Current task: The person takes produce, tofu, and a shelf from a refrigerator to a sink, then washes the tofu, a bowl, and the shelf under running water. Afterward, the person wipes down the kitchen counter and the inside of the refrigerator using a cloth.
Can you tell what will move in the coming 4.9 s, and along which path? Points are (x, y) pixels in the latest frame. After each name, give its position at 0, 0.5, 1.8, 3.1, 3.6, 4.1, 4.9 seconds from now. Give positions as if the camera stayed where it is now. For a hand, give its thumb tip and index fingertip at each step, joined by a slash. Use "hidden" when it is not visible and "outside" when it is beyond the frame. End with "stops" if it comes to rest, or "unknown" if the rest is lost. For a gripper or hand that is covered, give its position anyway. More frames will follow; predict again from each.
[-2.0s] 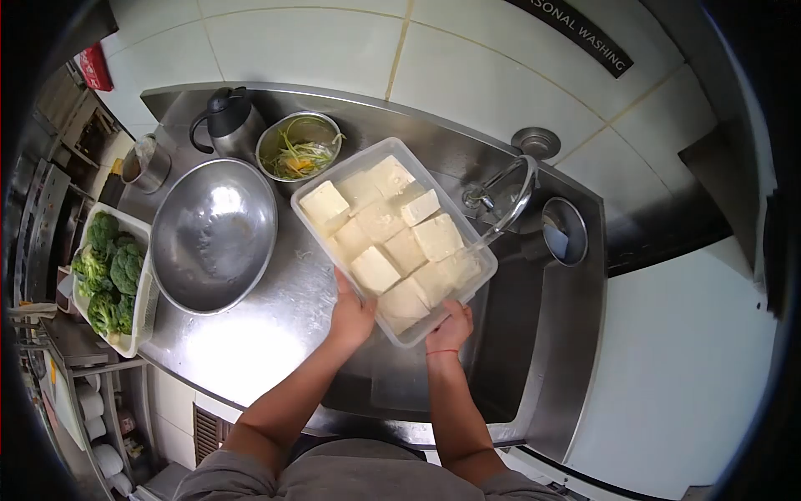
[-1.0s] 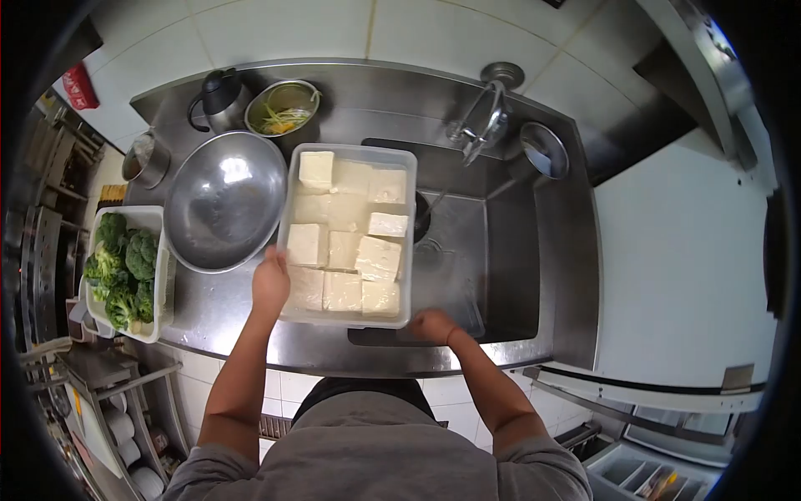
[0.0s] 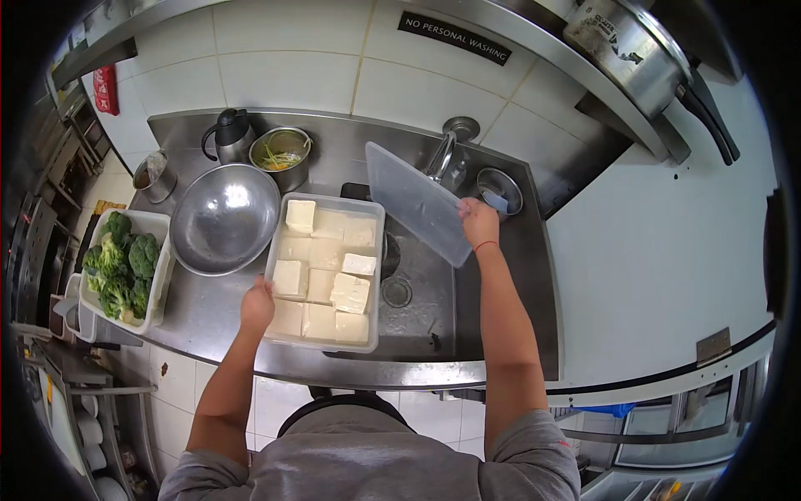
clear plastic tub of tofu: (325, 272) (320, 291) (330, 289) (257, 266) stops
translucent plastic lid: (418, 203) (447, 278) (326, 289) (254, 264) stops
large steel mixing bowl: (225, 219) (225, 219) (225, 219) (376, 232) (430, 249) (418, 251) (460, 291)
left hand: (268, 285)/(264, 282) (265, 309)/(262, 306) (265, 301)/(272, 303) (339, 268)/(348, 266) (404, 273)/(404, 263) (384, 274)/(384, 268) (419, 287)/(416, 286)
right hand: (462, 211)/(461, 204) (494, 278)/(490, 278) (378, 348)/(385, 340) (420, 280)/(405, 275) (423, 232)/(444, 210) (480, 251)/(488, 236) (527, 307)/(531, 288)

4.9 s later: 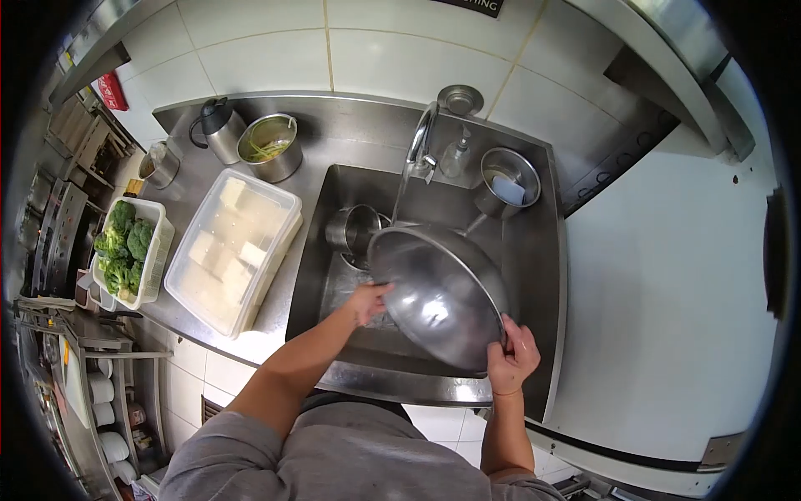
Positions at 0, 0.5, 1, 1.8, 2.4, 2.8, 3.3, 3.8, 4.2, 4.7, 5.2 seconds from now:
large steel mixing bowl: (438, 298) (361, 306) (406, 306) (416, 304) stops
left hand: (391, 287)/(391, 285) (314, 307)/(314, 300) (356, 315)/(354, 311) (194, 307)/(200, 311) (160, 275)/(148, 267) (194, 333)/(181, 310) (378, 456)/(387, 448) outside (563, 493)/(562, 491) outside outside
right hand: (498, 340)/(503, 318) (420, 186)/(424, 175) (457, 286)/(455, 282) (277, 182)/(284, 172) (333, 298)/(346, 289) (363, 329)/(369, 318) (447, 496)/(451, 487) outside outside outside unknown

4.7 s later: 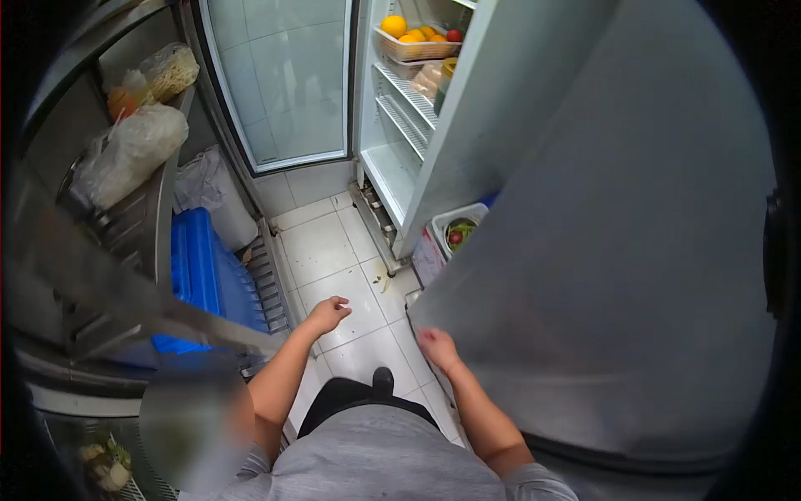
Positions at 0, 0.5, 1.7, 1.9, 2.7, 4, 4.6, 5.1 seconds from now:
white wire refrigerator shelf: (389, 175) (389, 175) (378, 158) (346, 166) (327, 236) hidden hidden hidden
left hand: (347, 312)/(343, 303) (376, 205)/(373, 208) (368, 173)/(368, 171) (326, 180)/(326, 177) (309, 290)/(310, 284) unknown
right hand: (419, 338)/(421, 334) (442, 99)/(474, 86) (441, 101)/(461, 86) (440, 101)/(469, 91) (369, 99)/(380, 72) outside unknown

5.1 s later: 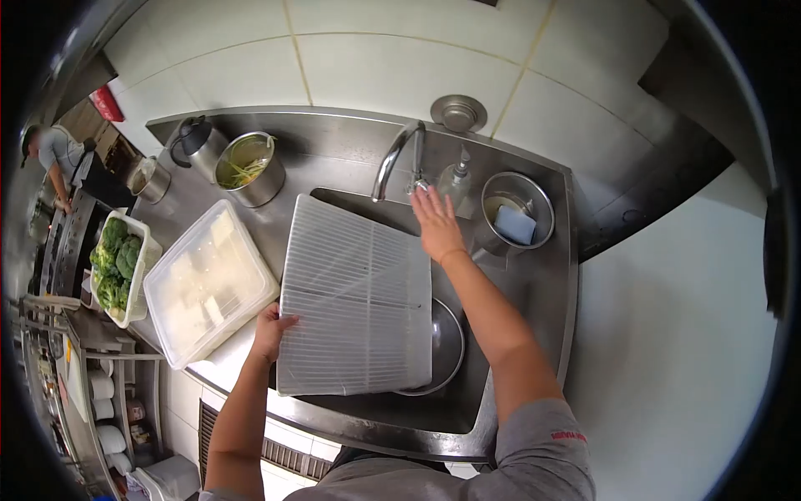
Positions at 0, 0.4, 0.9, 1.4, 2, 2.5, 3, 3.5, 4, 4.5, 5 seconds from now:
white wire refrigerator shelf: (357, 301) (375, 300) (384, 302) (382, 302) (384, 303) (381, 301) (383, 308) stops
blue sponge: (514, 224) (503, 218) (409, 258) (428, 264) (431, 339) (410, 276) (514, 217) stops
left hand: (296, 318)/(294, 314) (306, 323)/(302, 307) (311, 330)/(310, 337) (306, 325)/(305, 340) (306, 324)/(304, 340) (306, 333)/(301, 342) (359, 292)/(356, 284) (384, 226)/(381, 216) (337, 306)/(335, 287) (391, 250)/(396, 242) (354, 203)/(367, 204)
right hand: (426, 220)/(418, 199) (509, 214)/(505, 207) (409, 264)/(407, 250) (415, 256)/(430, 246) (416, 335)/(433, 319) (409, 282)/(413, 263) (368, 231)/(359, 233) (383, 221)/(372, 214) (353, 230)/(349, 238) (367, 229)/(363, 225) (364, 193)/(359, 199)

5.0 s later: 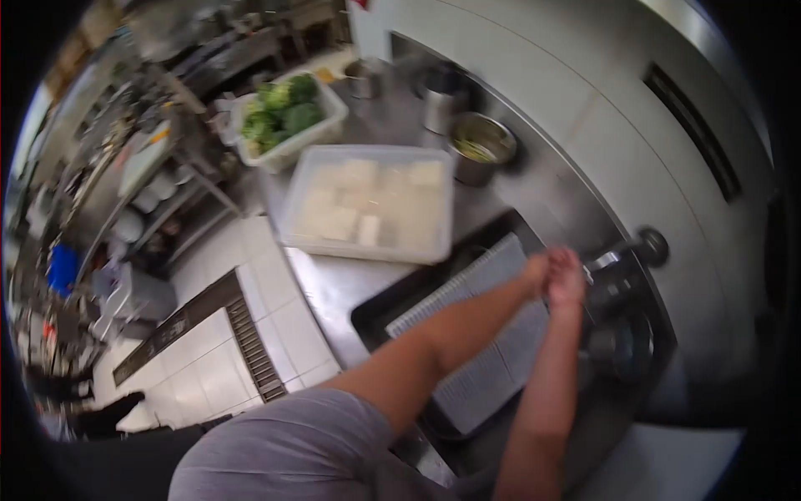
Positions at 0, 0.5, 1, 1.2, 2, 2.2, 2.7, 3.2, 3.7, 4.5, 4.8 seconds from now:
left hand: (554, 252)/(561, 260) (514, 301)/(524, 307) (435, 377)/(461, 364) (480, 315)/(492, 290) (550, 296)/(555, 289) (562, 296)/(564, 299) (431, 367)/(454, 355) (521, 291)/(525, 295) (535, 315)/(536, 323) (436, 337)/(454, 324) (436, 337)/(455, 323)
right hand: (568, 252)/(562, 253) (535, 298)/(526, 295) (504, 318)/(499, 327) (535, 287)/(524, 290) (564, 289)/(554, 288) (526, 332)/(517, 338) (494, 308)/(485, 314) (514, 306)/(508, 308) (523, 334)/(516, 336) (466, 383)/(469, 380) (468, 379)/(470, 376)

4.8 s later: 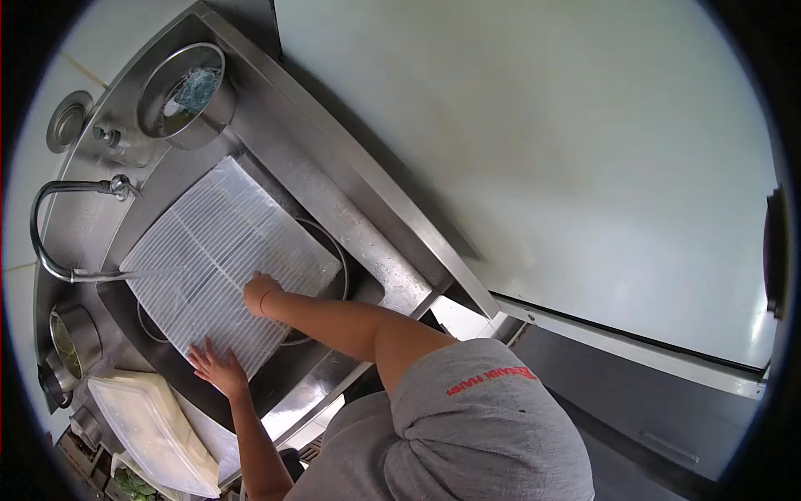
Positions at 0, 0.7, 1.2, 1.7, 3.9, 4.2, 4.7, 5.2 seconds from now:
left hand: (225, 352)/(205, 339) (224, 407)/(222, 409) outside (396, 498)/(400, 493) outside outside (582, 479)/(584, 477) (592, 465)/(597, 461)
right hand: (260, 303)/(260, 294) (199, 283)/(197, 285) (220, 496)/(215, 494) (297, 500)/(292, 496) outside outside outside (571, 491)/(574, 490)

